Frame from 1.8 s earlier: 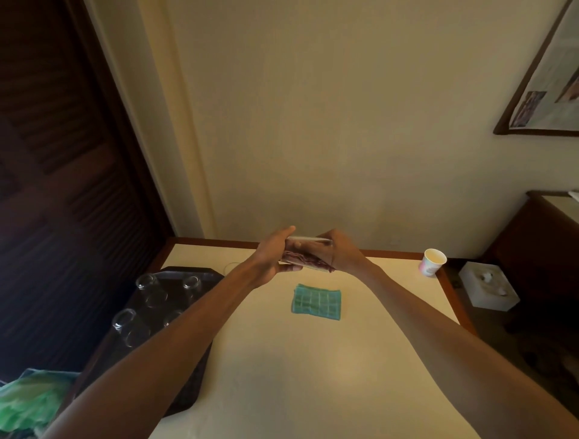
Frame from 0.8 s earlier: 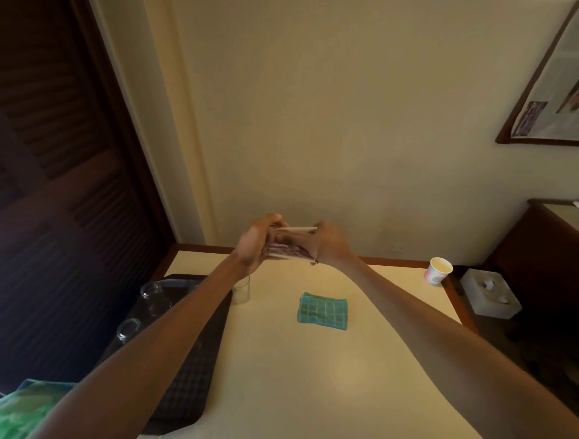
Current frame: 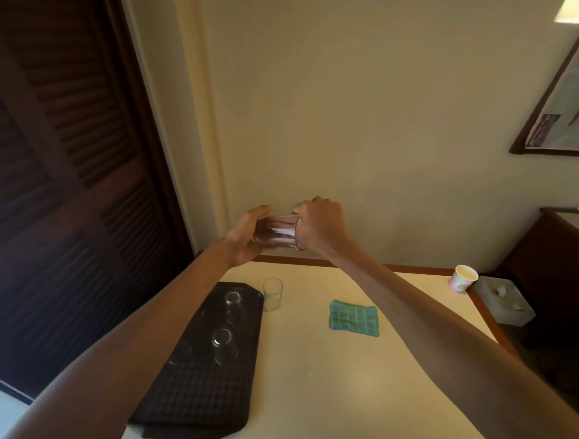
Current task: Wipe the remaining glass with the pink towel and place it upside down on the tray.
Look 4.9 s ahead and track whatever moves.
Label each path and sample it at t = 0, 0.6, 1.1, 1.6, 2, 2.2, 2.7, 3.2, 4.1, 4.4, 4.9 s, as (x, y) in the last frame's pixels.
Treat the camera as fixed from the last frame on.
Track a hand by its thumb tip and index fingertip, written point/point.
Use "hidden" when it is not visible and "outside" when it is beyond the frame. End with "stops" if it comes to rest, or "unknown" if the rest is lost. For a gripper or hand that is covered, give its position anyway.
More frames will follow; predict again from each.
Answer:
clear drinking glass: (278, 232) (248, 227) (245, 225) (239, 220) (231, 222) (239, 230) (216, 241) (155, 288) (162, 388) (164, 389) (157, 399)
pink towel: (283, 232) (246, 227) (239, 237) (234, 221) (221, 223) (229, 230) (224, 258) (197, 304) (211, 320) (214, 322) (262, 303)
left hand: (274, 209)/(285, 223) (236, 200)/(247, 215) (226, 196)/(226, 209) (222, 190)/(229, 205) (218, 190)/(227, 207) (222, 198)/(234, 222) (187, 204)/(201, 227) (121, 266)/(130, 281) (159, 403)/(154, 376) (161, 407)/(157, 374) (205, 298)/(206, 295)
right hand: (306, 226)/(303, 224) (267, 221)/(264, 224) (226, 215)/(229, 243) (245, 220)/(253, 219) (237, 206)/(245, 221) (243, 215)/(248, 225) (214, 244)/(227, 264) (190, 290)/(195, 294) (218, 307)/(214, 310) (216, 308)/(211, 312) (240, 286)/(250, 300)

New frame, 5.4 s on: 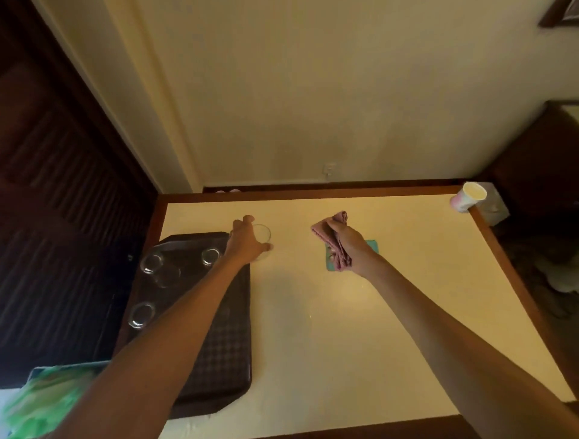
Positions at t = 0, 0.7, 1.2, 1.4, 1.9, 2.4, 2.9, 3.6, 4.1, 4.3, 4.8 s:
clear drinking glass: (261, 241) (276, 213) (266, 177) (266, 190) (260, 195) (279, 177) (300, 171) (313, 159) (308, 144) (326, 144) (302, 136)
pink towel: (333, 240) (321, 229) (286, 211) (282, 216) (279, 206) (285, 207) (307, 193) (319, 180) (326, 133) (334, 138) (311, 143)
left hand: (273, 247)/(252, 220) (285, 210)/(260, 189) (280, 182)/(246, 149) (279, 196)/(249, 156) (266, 174)/(268, 185) (250, 149)/(278, 162) (277, 138)/(308, 154) (298, 92)/(308, 130) (284, 114)/(305, 125) (299, 82)/(322, 107) (263, 98)/(288, 117)
right hand: (328, 222)/(326, 240) (323, 209)/(320, 219) (306, 181)/(278, 198) (301, 183)/(279, 191) (260, 166)/(254, 177) (271, 195)/(290, 162) (328, 144)/(294, 171) (341, 122)/(287, 155) (320, 127)/(318, 120) (369, 81)/(315, 126) (294, 138)/(301, 131)

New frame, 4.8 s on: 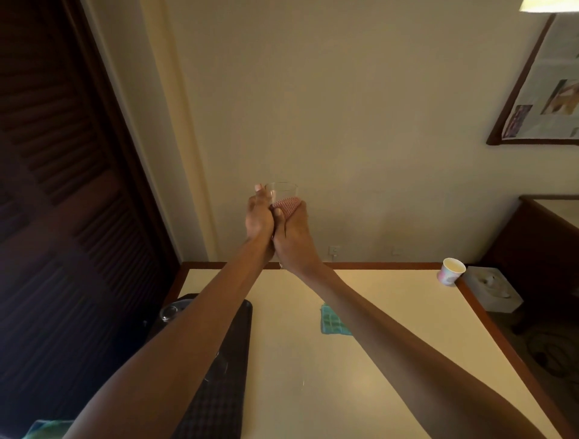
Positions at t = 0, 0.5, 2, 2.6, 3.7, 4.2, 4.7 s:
clear drinking glass: (284, 208) (286, 207) (283, 208) (277, 204) (288, 208) (295, 223) (286, 225)
pink towel: (288, 211) (292, 213) (288, 184) (278, 243) (308, 234) (315, 243) (307, 241)
left hand: (260, 186)/(276, 197) (265, 177)/(275, 189) (260, 188)/(290, 198) (264, 172)/(266, 188) (292, 195)/(276, 183) (299, 201)/(284, 212) (277, 194)/(281, 218)
right hand: (275, 207)/(283, 205) (305, 177)/(276, 201) (285, 178)/(290, 182) (285, 202)/(273, 216) (322, 199)/(300, 226) (308, 217)/(293, 241) (315, 210)/(293, 228)

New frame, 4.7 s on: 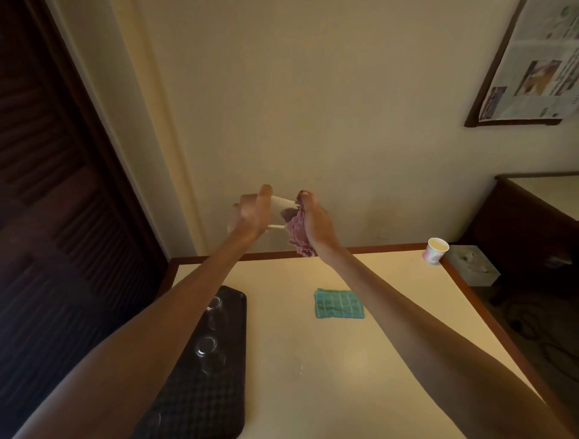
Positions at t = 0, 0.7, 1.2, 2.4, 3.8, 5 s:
clear drinking glass: (279, 214) (318, 255) (350, 316) (358, 331) stops
pink towel: (299, 229) (343, 287) (390, 317) (372, 274) (350, 258) (363, 256)
left hand: (267, 183)/(272, 208) (320, 240)/(307, 243) (355, 313)/(339, 300) (344, 276)/(349, 278) (345, 265)/(342, 253) (366, 270)/(361, 277)
right hand: (306, 198)/(285, 217) (345, 255)/(338, 276) (390, 289)/(382, 306) (381, 244)/(365, 260) (362, 261)/(354, 246) (369, 241)/(360, 243)

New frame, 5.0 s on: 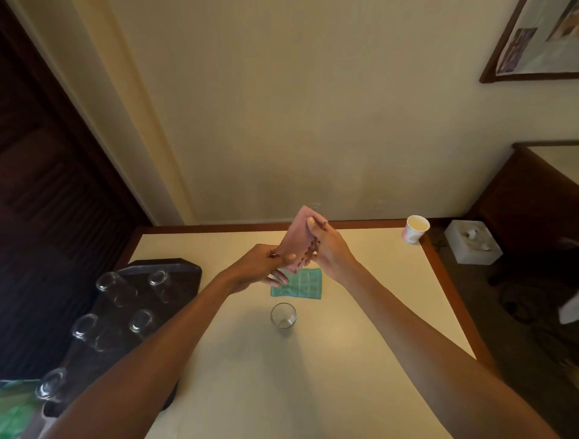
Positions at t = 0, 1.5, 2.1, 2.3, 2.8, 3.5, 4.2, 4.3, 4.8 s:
clear drinking glass: (284, 319) (279, 244) (283, 235) (279, 234) (276, 220) (247, 210) (160, 198) (147, 196) (66, 208)
pink towel: (299, 239) (303, 256) (294, 240) (286, 238) (279, 216) (256, 205) (183, 193) (176, 194) (117, 202)
left hand: (297, 255)/(296, 262) (281, 266)/(294, 228) (268, 205)/(273, 228) (264, 204)/(271, 226) (266, 195)/(282, 223) (245, 192)/(256, 205) (166, 170)/(178, 184) (152, 166)/(161, 180) (85, 158)/(106, 192)
right hand: (308, 222)/(303, 223) (283, 245)/(293, 258) (276, 233)/(295, 239) (278, 222)/(287, 239) (292, 198)/(295, 203) (270, 196)/(271, 194) (206, 187)/(200, 185) (179, 191)/(188, 191) (153, 202)/(144, 199)

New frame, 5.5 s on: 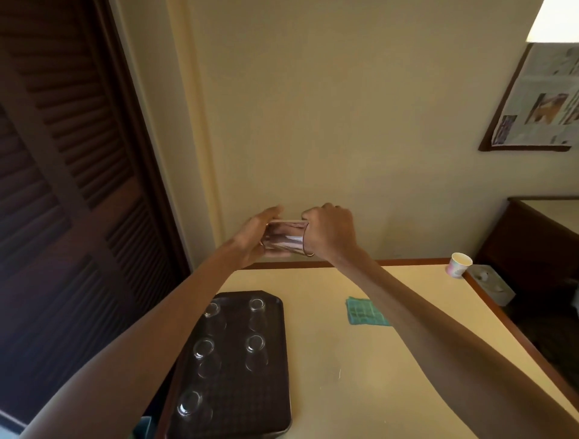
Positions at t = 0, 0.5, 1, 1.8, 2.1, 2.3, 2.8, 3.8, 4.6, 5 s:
clear drinking glass: (285, 237) (279, 235) (273, 222) (265, 225) (270, 226) (264, 237) (253, 247) (245, 342) (257, 395) (254, 397)
pink towel: (289, 237) (283, 244) (280, 236) (269, 226) (277, 240) (267, 237) (267, 261) (299, 313) (313, 357) (310, 350)
left hand: (282, 210)/(291, 227) (268, 211)/(274, 220) (260, 197)/(264, 209) (262, 201)/(266, 213) (259, 198)/(262, 209) (261, 214)/(265, 223) (244, 223)/(245, 229) (246, 326)/(237, 326) (268, 410)/(262, 382) (279, 363)/(269, 359)
right hand: (308, 227)/(313, 232) (281, 238)/(291, 245) (263, 217)/(268, 241) (289, 219)/(290, 221) (260, 218)/(264, 245) (279, 229)/(285, 233) (257, 247)/(258, 271) (296, 301)/(293, 299) (313, 329)/(304, 341) (308, 320)/(302, 337)

